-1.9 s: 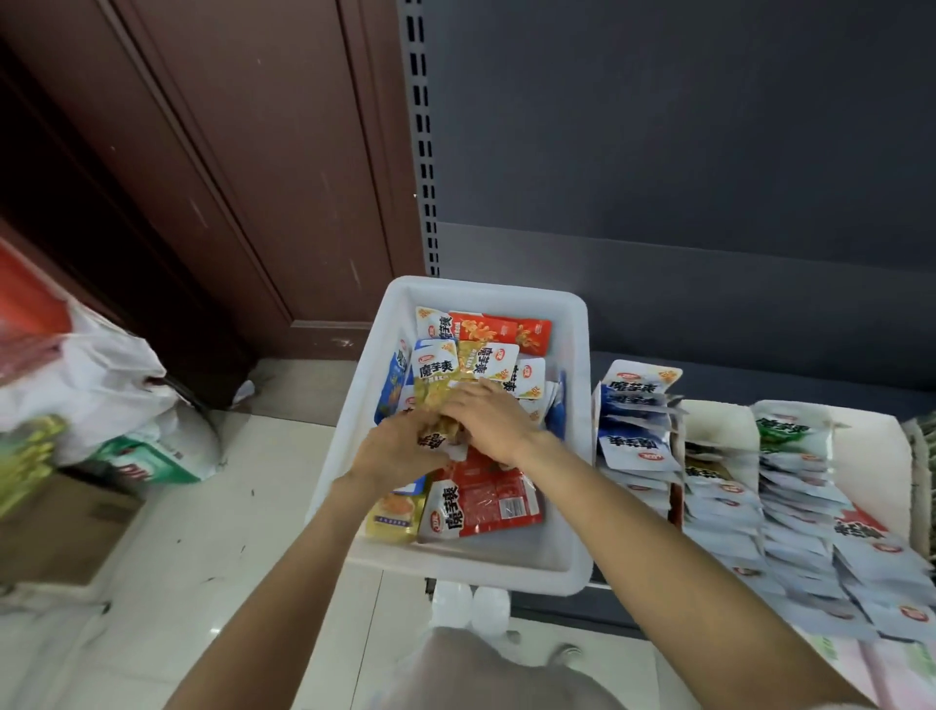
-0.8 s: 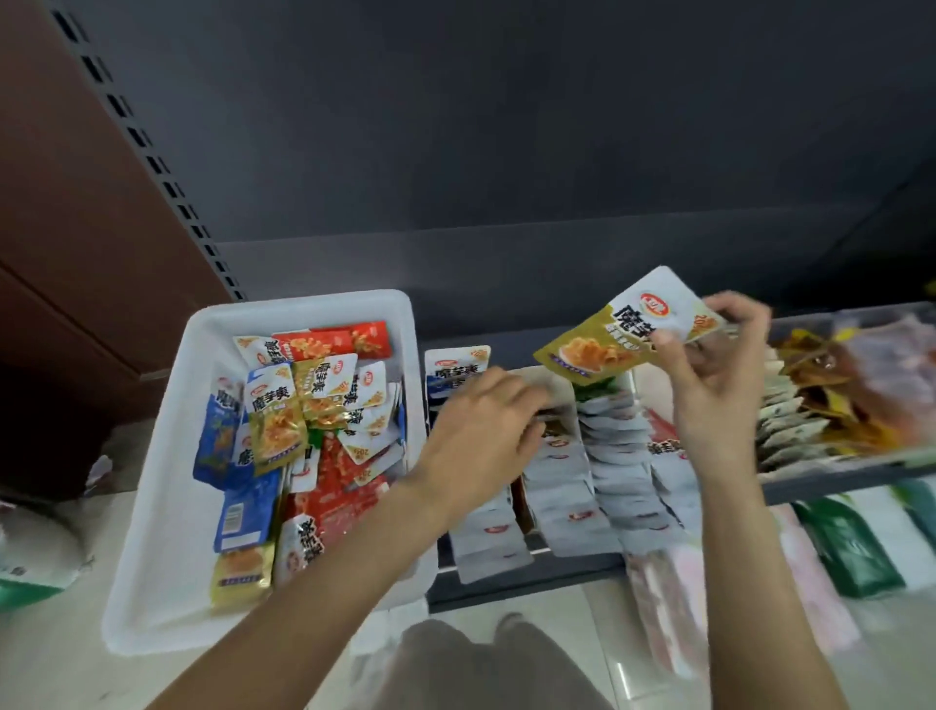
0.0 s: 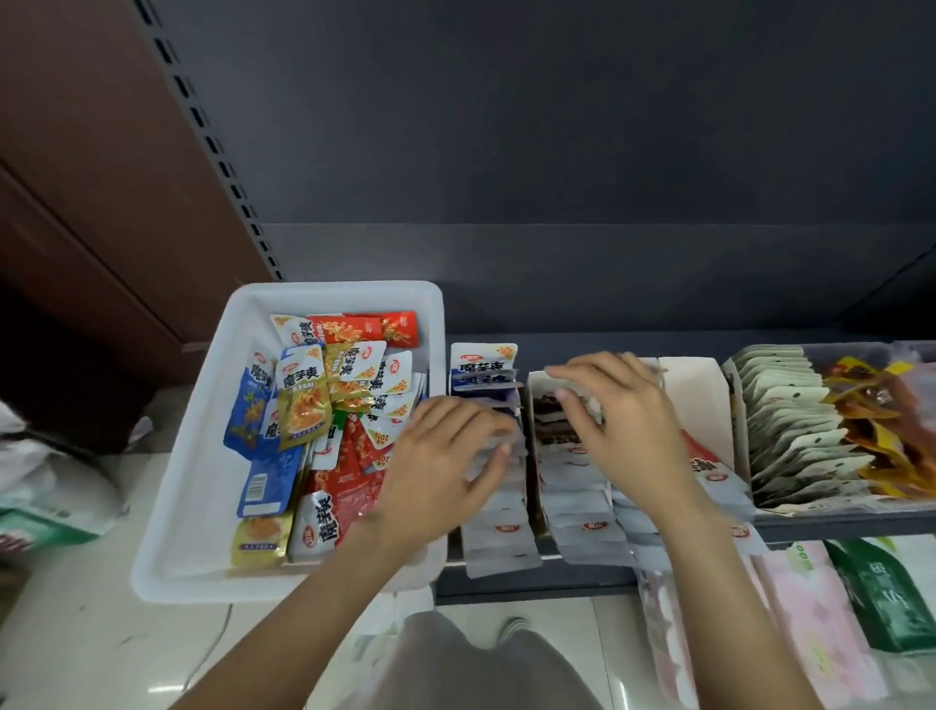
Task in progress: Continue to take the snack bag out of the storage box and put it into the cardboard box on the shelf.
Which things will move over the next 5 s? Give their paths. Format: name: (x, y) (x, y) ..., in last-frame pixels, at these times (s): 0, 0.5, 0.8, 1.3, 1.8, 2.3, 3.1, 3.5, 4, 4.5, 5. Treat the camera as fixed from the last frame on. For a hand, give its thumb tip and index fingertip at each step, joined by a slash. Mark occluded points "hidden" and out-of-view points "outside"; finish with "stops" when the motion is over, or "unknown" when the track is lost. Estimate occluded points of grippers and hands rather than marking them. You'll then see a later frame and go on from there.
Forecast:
yellow snack bag: (303, 392) (303, 392) (309, 382) (301, 358) (715, 365) (596, 376) (560, 409) hidden hidden hidden hidden
yellow snack bag: (352, 373) (352, 373) (352, 373) (352, 373) (352, 373) (352, 373) (352, 373) (352, 373) (348, 381) (346, 387) (443, 404)
left hand: (503, 433)/(510, 425) (320, 407)/(283, 380) (331, 420)/(282, 365) (296, 408)/(283, 323) (565, 391)/(578, 347) (546, 450)/(580, 414) (548, 469)/(577, 435) (385, 397)/(380, 395) (319, 441)/(310, 408) (328, 425)/(316, 364) (416, 409)/(419, 410)
right hand: (565, 385)/(554, 370) (344, 402)/(331, 355) (353, 425)/(348, 373) (334, 348)/(361, 277) (766, 383)/(783, 374) (638, 351)/(623, 335) (585, 406)/(551, 403) (534, 374)/(495, 352) (341, 411)/(348, 366) (381, 360)/(385, 336) (485, 373)/(481, 371)

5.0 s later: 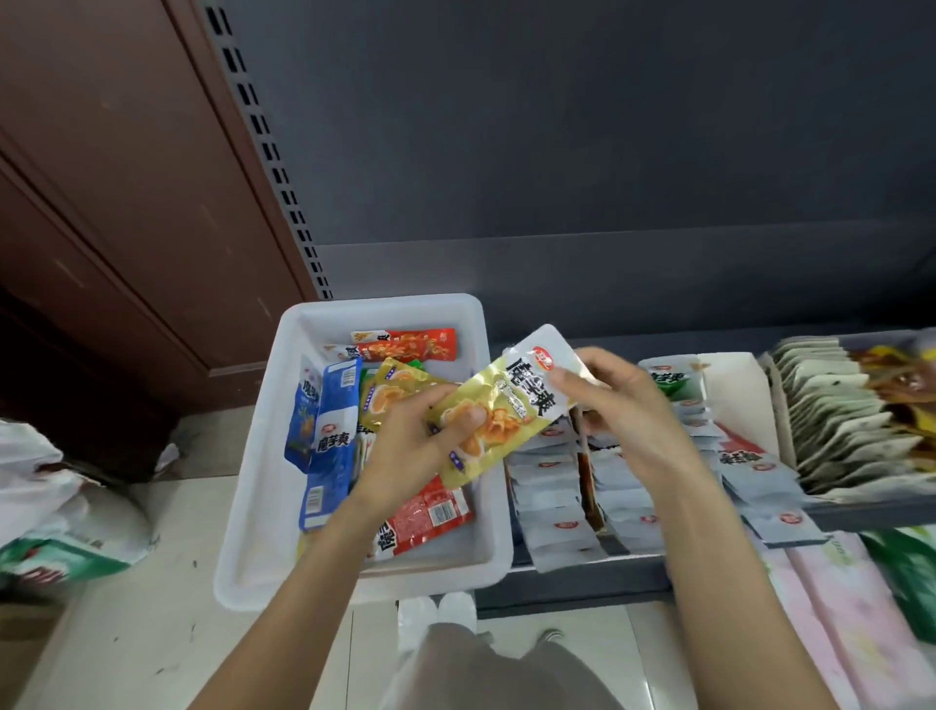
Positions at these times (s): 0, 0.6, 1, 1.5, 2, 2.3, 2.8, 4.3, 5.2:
yellow snack bag: (507, 404) (685, 346) (608, 395) hidden hidden hidden hidden hidden hidden
yellow snack bag: (395, 392) (395, 392) (395, 392) (395, 392) (396, 405) (388, 428) (485, 412) hidden hidden
yellow snack bag: hidden hidden hidden hidden hidden hidden (395, 383) (395, 383) (414, 421)
left hand: (487, 409)/(487, 411) (635, 422)/(640, 403) (622, 437)/(633, 423) (388, 427)/(381, 411) (377, 431)/(360, 382) (386, 429)/(386, 406) (464, 422)/(469, 394) (452, 400)/(451, 389) (398, 423)/(398, 397)
right hand: (550, 372)/(544, 370) (736, 325)/(725, 324) (615, 394)/(615, 403) (446, 409)/(427, 391) (416, 433)/(413, 377) (428, 428)/(377, 378) (509, 381)/(519, 341) (559, 368)/(535, 351) (415, 416)/(413, 389)

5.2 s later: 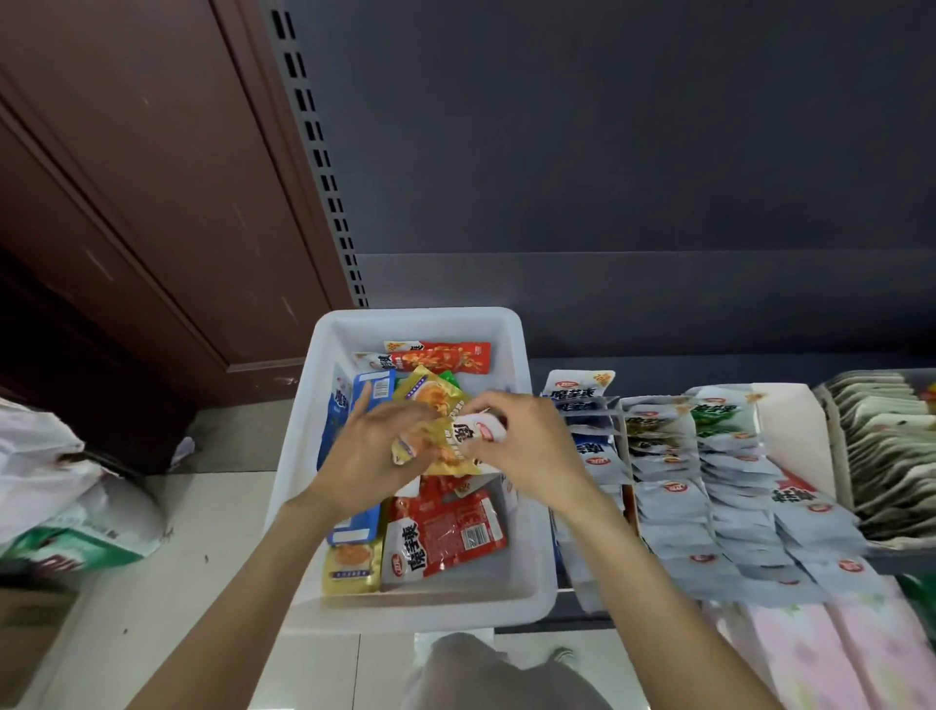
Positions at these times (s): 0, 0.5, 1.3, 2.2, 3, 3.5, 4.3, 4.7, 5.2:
yellow snack bag: (450, 439) (647, 400) (665, 371) hidden hidden hidden hidden hidden hidden
yellow snack bag: (431, 395) (431, 395) (431, 395) (426, 398) (498, 413) (701, 431) (627, 406) hidden hidden
left hand: (439, 444)/(438, 415) (619, 410)/(616, 400) (642, 440)/(659, 433) (401, 438)/(386, 395) (483, 428)/(485, 407) (705, 430)/(694, 413) (646, 449)/(676, 436) (638, 433)/(635, 421) (417, 461)/(394, 424)
right hand: (460, 439)/(458, 410) (719, 389)/(711, 374) (721, 342)/(715, 345) (432, 424)/(428, 398) (517, 408)/(540, 329) (787, 403)/(769, 411) (666, 388)/(652, 392) (672, 389)/(660, 379) (437, 434)/(436, 418)

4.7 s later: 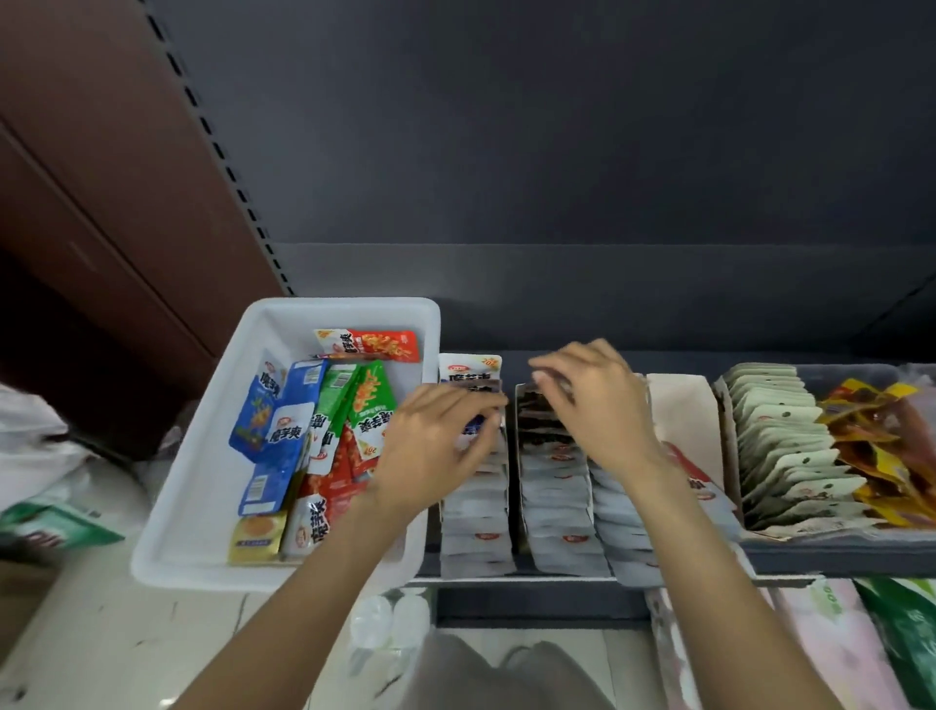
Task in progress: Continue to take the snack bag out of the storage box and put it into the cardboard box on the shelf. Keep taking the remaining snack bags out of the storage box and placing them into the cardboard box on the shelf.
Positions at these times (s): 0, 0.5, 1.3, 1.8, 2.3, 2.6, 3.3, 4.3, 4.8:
green snack bag: (371, 411) (364, 389) (489, 457) (802, 429) (633, 388) (591, 398) hidden hidden hidden
green snack bag: (332, 417) (332, 417) (332, 417) (332, 417) (332, 417) (332, 417) (332, 417) (339, 380) (544, 406)
left hand: (494, 410)/(499, 400) (331, 441)/(315, 407) (430, 426)/(445, 422) (617, 398)/(621, 355) (626, 461)/(621, 431) (627, 462)/(610, 435) (306, 442)/(295, 417) (264, 402)/(266, 378) (505, 425)/(510, 384)
right hand: (541, 372)/(535, 363) (347, 415)/(351, 401) (482, 446)/(490, 424) (866, 448)/(877, 445) (666, 364)/(654, 360) (605, 392)/(588, 396) (340, 414)/(325, 407) (363, 363)/(356, 370) (569, 391)/(567, 392)

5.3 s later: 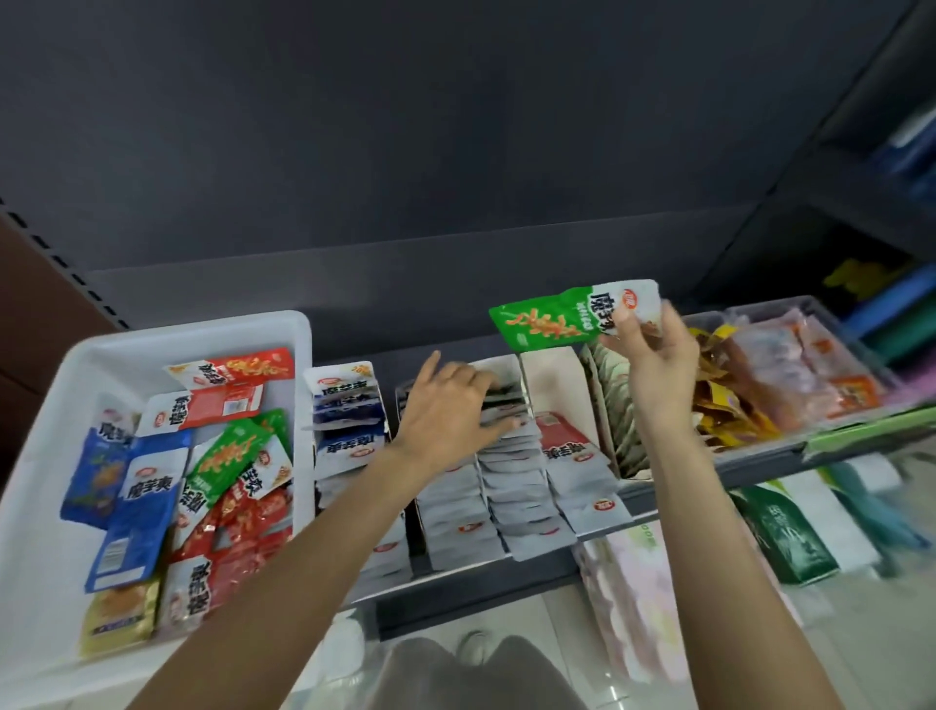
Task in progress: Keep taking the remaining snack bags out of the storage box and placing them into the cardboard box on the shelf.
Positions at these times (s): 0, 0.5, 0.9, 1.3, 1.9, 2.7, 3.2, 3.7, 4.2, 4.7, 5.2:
green snack bag: (576, 315) (484, 373) hidden hidden hidden hidden hidden hidden hidden hidden hidden
green snack bag: (219, 471) (219, 471) (219, 471) (231, 458) (245, 438) (367, 419) (592, 304) (486, 373) hidden hidden hidden
left hand: (515, 413)/(498, 373) (484, 432)/(493, 407) (422, 401)/(431, 380) (177, 506)/(155, 474) (130, 477)/(131, 465) (314, 413)/(332, 399) (500, 419)/(484, 351) (483, 417)/(492, 399) (364, 419)/(370, 400) (188, 523)/(171, 481) (189, 518)/(165, 475)
right hand: (620, 307)/(617, 304) (496, 363)/(496, 371) (463, 362)/(453, 346) (221, 470)/(191, 456) (219, 446)/(216, 451) (309, 404)/(313, 284) (634, 288)/(643, 270) (493, 351)/(478, 352) (433, 363)/(418, 350) (190, 479)/(186, 455) (228, 460)/(223, 448)

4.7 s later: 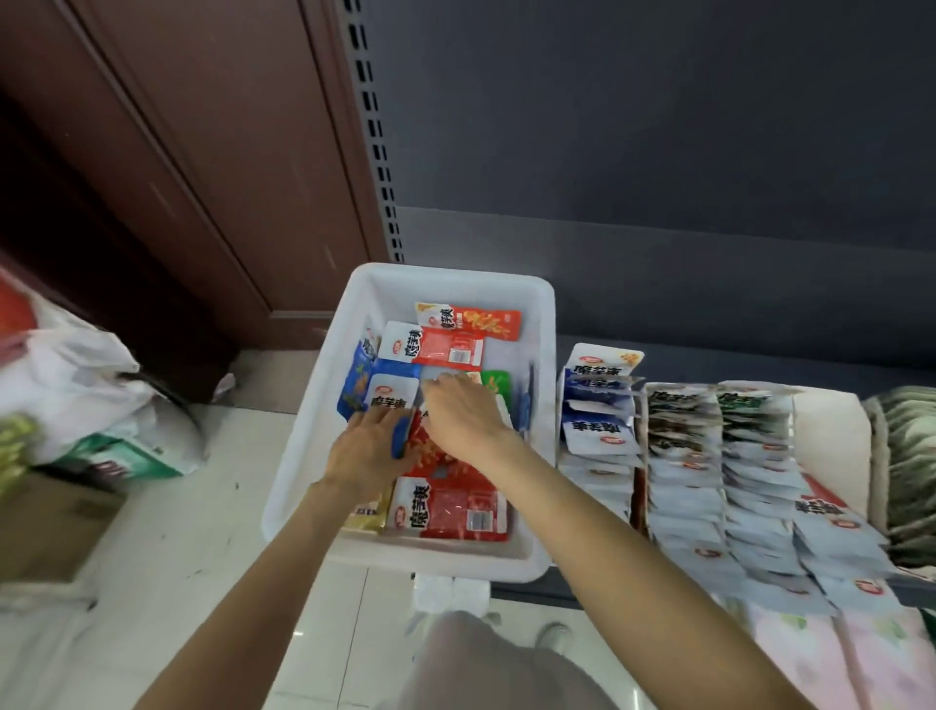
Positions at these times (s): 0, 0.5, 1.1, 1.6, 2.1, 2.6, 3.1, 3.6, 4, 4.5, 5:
red snack bag: (427, 442) (432, 423) (515, 387) outside (868, 476) (864, 483) hidden hidden hidden hidden hidden
red snack bag: (467, 441) (467, 441) (467, 441) (467, 441) (467, 441) (467, 441) (467, 441) (448, 430) (458, 409) (529, 453) outside
left hand: (418, 446)/(407, 404) (418, 441)/(401, 397) (463, 379)/(461, 376) (843, 482)/(835, 456) (856, 553)/(849, 530) (906, 554)/(859, 546) (419, 471)/(415, 474) (420, 436)/(414, 401) (454, 441)/(458, 384) (509, 459)/(515, 439) (887, 503)/(895, 473)
right hand: (436, 410)/(432, 387) (456, 401)/(451, 388) (574, 376)/(579, 349) outside (897, 470)/(894, 466) (866, 515)/(837, 488) (556, 502)/(525, 476) (476, 426)/(492, 386) (476, 372)/(467, 349) (563, 460)/(578, 428) outside

